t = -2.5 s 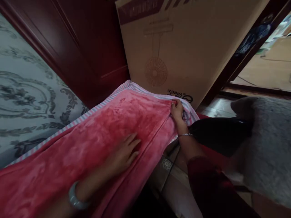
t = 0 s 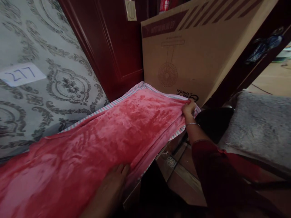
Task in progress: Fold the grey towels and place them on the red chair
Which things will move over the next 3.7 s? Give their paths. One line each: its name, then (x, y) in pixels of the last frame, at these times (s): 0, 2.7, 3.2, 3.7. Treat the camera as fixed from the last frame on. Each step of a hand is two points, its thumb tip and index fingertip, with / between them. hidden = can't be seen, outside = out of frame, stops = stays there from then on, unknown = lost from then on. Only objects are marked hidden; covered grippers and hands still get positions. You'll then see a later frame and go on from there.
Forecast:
pink fleece cloth: (93, 151) (110, 139) (110, 141) (116, 133)
left hand: (121, 178)/(132, 168) (94, 121)/(94, 125) (92, 122)/(94, 126) (91, 122)/(92, 125)

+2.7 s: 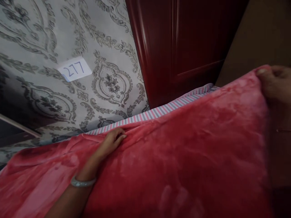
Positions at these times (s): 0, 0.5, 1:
pink fleece cloth: (136, 170) (137, 166) (147, 157)

